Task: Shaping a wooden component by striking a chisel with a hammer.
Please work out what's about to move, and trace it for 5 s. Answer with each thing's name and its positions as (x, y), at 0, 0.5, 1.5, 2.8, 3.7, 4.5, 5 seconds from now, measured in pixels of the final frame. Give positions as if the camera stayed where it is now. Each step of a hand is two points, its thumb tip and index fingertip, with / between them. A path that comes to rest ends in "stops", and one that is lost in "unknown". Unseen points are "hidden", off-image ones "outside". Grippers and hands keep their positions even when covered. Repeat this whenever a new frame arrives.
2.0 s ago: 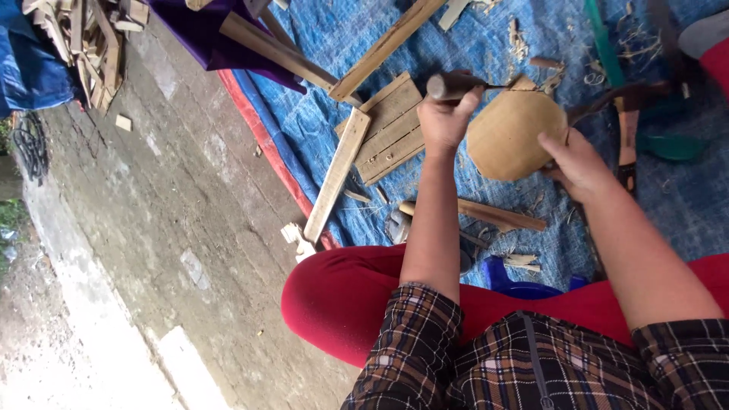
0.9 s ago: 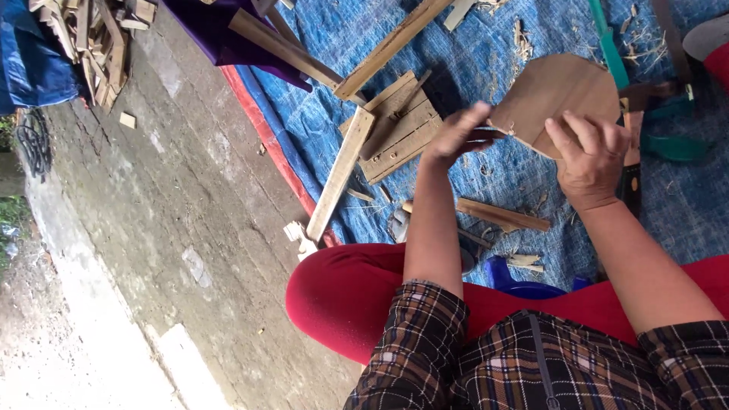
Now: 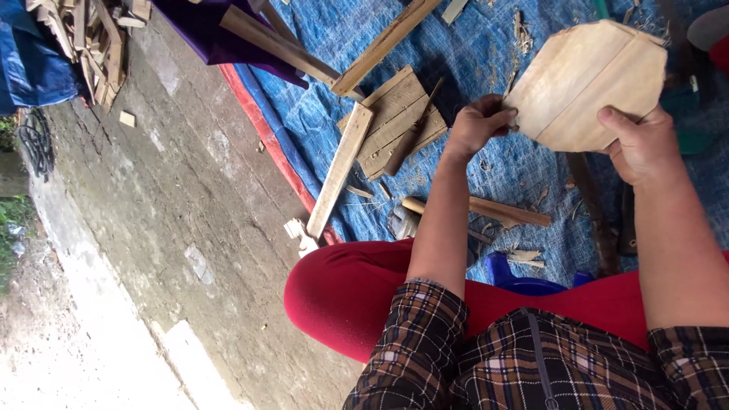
wooden-handled chisel: (413, 130) (413, 130) (412, 97) (470, 98) (472, 101) (480, 105) (477, 112)
roughly round wooden board: (585, 87) (571, 107) (528, 143) (528, 142) (529, 141) (531, 128) (531, 128)
claw hammer with orange and black handle: (628, 196) (628, 196) (628, 196) (628, 196) (628, 196) (647, 134) (642, 112)
left hand: (511, 113)/(504, 100) (468, 112)/(470, 126) (419, 101)/(399, 92) (490, 113)/(476, 92) (491, 113)/(475, 97) (500, 111)/(478, 99) (500, 116)/(487, 98)
right hand: (608, 115)/(611, 93) (594, 121)/(599, 105) (550, 176)/(560, 148) (552, 168)/(562, 148) (551, 170)/(574, 169) (631, 153)/(677, 143) (630, 140)/(646, 137)

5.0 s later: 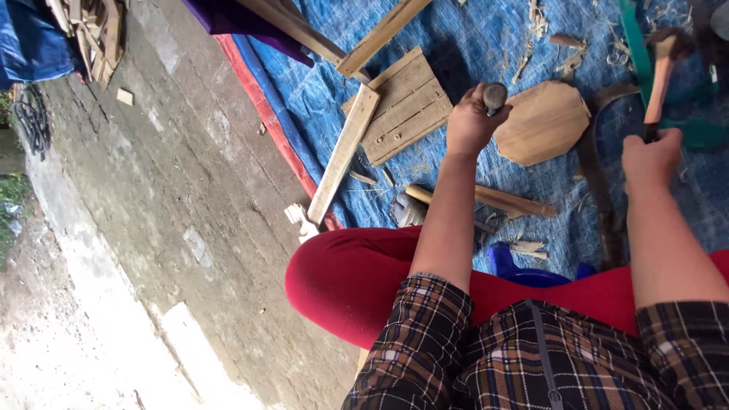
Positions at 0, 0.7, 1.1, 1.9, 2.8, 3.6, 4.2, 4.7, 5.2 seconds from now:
wooden-handled chisel: (494, 101) (489, 106) (491, 107) (488, 101) (475, 102) (441, 115) (464, 88) (476, 91) (486, 106)
claw hammer with orange and black handle: (655, 108) (544, 163) (538, 160) (563, 145) (557, 156) (557, 156) (557, 155) (556, 154) (561, 151)
left hand: (508, 108)/(495, 89) (501, 112)/(487, 91) (499, 113)/(480, 91) (500, 109)/(484, 94) (490, 105)/(478, 101) (430, 106)/(417, 109) (480, 81)/(456, 75) (494, 86)/(471, 80) (504, 104)/(484, 99)
right hand: (637, 138)/(653, 135) (542, 195)/(557, 189) (534, 193)/(551, 181) (551, 181)/(560, 176) (553, 174)/(552, 189) (552, 172)/(556, 185) (552, 175)/(555, 188) (550, 175)/(556, 191) (560, 178)/(561, 159)

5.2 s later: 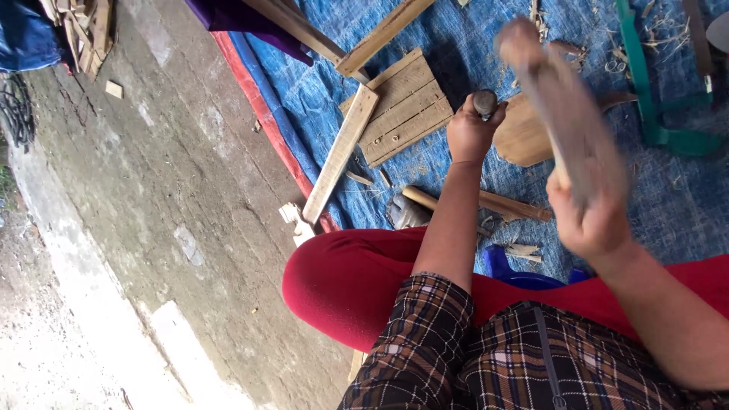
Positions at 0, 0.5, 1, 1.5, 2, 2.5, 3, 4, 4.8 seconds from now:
wooden-handled chisel: (485, 107) (481, 107) (479, 101) (479, 107) (448, 117) (466, 101) (471, 101) (471, 102) (483, 110)
claw hammer with orange and black handle: (564, 154) (547, 180) (560, 139) (554, 151) (553, 152) (550, 152) (552, 151) (553, 152) (540, 171)
left hand: (503, 106)/(483, 101) (489, 108)/(481, 101) (498, 105)/(479, 98) (497, 111)/(485, 109) (444, 110)/(438, 113) (485, 95)/(462, 92) (490, 95)/(468, 95) (492, 95)/(467, 101) (485, 113)/(479, 103)
right hand: (561, 181)/(562, 161) (560, 210)/(554, 177) (563, 164)/(557, 177) (555, 168)/(558, 187) (554, 168)/(561, 187) (552, 168)/(558, 186) (553, 168)/(560, 187) (553, 169)/(562, 187) (548, 200)/(554, 192)

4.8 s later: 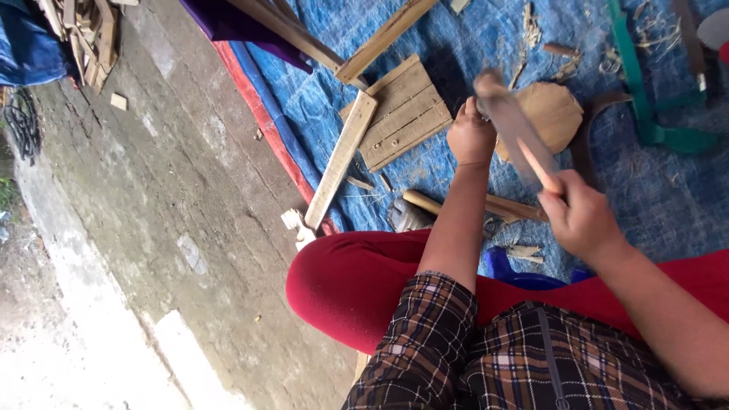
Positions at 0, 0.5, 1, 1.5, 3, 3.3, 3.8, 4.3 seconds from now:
wooden-handled chisel: (483, 110) (480, 108) (474, 102) (443, 114) (466, 104) (465, 101) (474, 101) (473, 98)
claw hammer with orange and black handle: (540, 169) (527, 157) (553, 148) stops
left hand: (485, 114)/(479, 104) (479, 113)/(473, 98) (494, 102)/(473, 96) (442, 106)/(437, 113) (481, 97)/(470, 104) (481, 96)/(469, 104) (493, 96)/(472, 95) (490, 95)/(470, 96)
right hand: (548, 198)/(553, 189) (536, 187)/(541, 186) (554, 165)/(550, 185) (553, 172)/(554, 191) stops

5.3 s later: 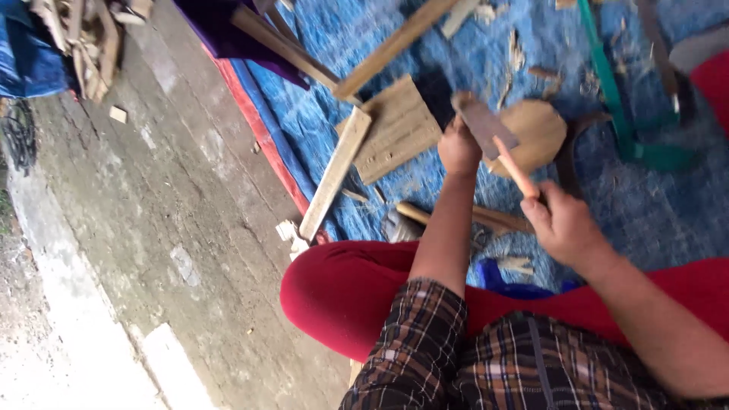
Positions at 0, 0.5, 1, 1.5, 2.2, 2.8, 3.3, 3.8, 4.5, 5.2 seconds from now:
wooden-handled chisel: (464, 122) (477, 121) (471, 117) (433, 127) (450, 118) (455, 122) (403, 165) (446, 143) (475, 125) (477, 128)
claw hammer with orange and black handle: (518, 177) (529, 164) (537, 166) (539, 166) (540, 167) (540, 170) (464, 192) (536, 185) (521, 176) (548, 169)
left hand: (472, 123)/(466, 118) (490, 118)/(472, 117) (493, 116)/(469, 119) (433, 121)/(427, 126) (463, 112)/(449, 118) (474, 116)/(455, 123) (417, 163)/(398, 166) (467, 142)/(450, 142) (483, 128)/(473, 127) (493, 127)/(474, 125)
right hand: (529, 206)/(534, 203) (536, 195)/(539, 191) (539, 181)/(540, 202) (543, 181)/(543, 201) (543, 180)/(544, 204) (542, 184)/(547, 201) (466, 208)/(472, 221) (530, 215)/(530, 209) (527, 206)/(537, 202) (547, 196)/(547, 195)

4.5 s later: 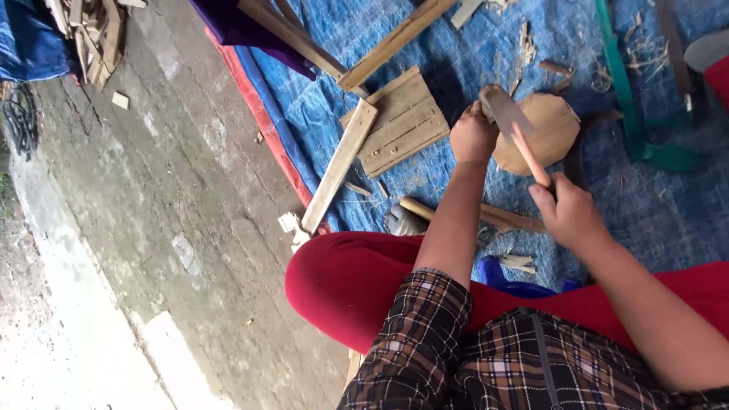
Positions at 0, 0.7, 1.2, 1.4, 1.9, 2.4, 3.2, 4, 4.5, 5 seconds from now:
wooden-handled chisel: (487, 113) (489, 116) (462, 100) (442, 125) (464, 108) (468, 108) (477, 108) (486, 107) (487, 120) (453, 113)
claw hammer with orange and black handle: (533, 164) (561, 157) (548, 163) (548, 166) (545, 168) (545, 168) (546, 168) (531, 159) (531, 172) (557, 161)
left hand: (495, 116)/(485, 115) (506, 115)/(486, 113) (475, 101)/(462, 111) (437, 115)/(443, 122) (484, 103)/(467, 116) (491, 104)/(468, 114) (502, 107)/(475, 113) (493, 118)/(482, 115) (495, 117)/(482, 114) (466, 113)/(456, 120)
right hand: (538, 193)/(549, 190) (559, 184)/(559, 183) (553, 179)/(556, 201) (552, 181)/(557, 203) (553, 180)/(561, 193) (551, 181)/(562, 192) (550, 181)/(561, 192) (538, 193)/(541, 192) (539, 194)/(541, 188) (558, 182)/(558, 204)

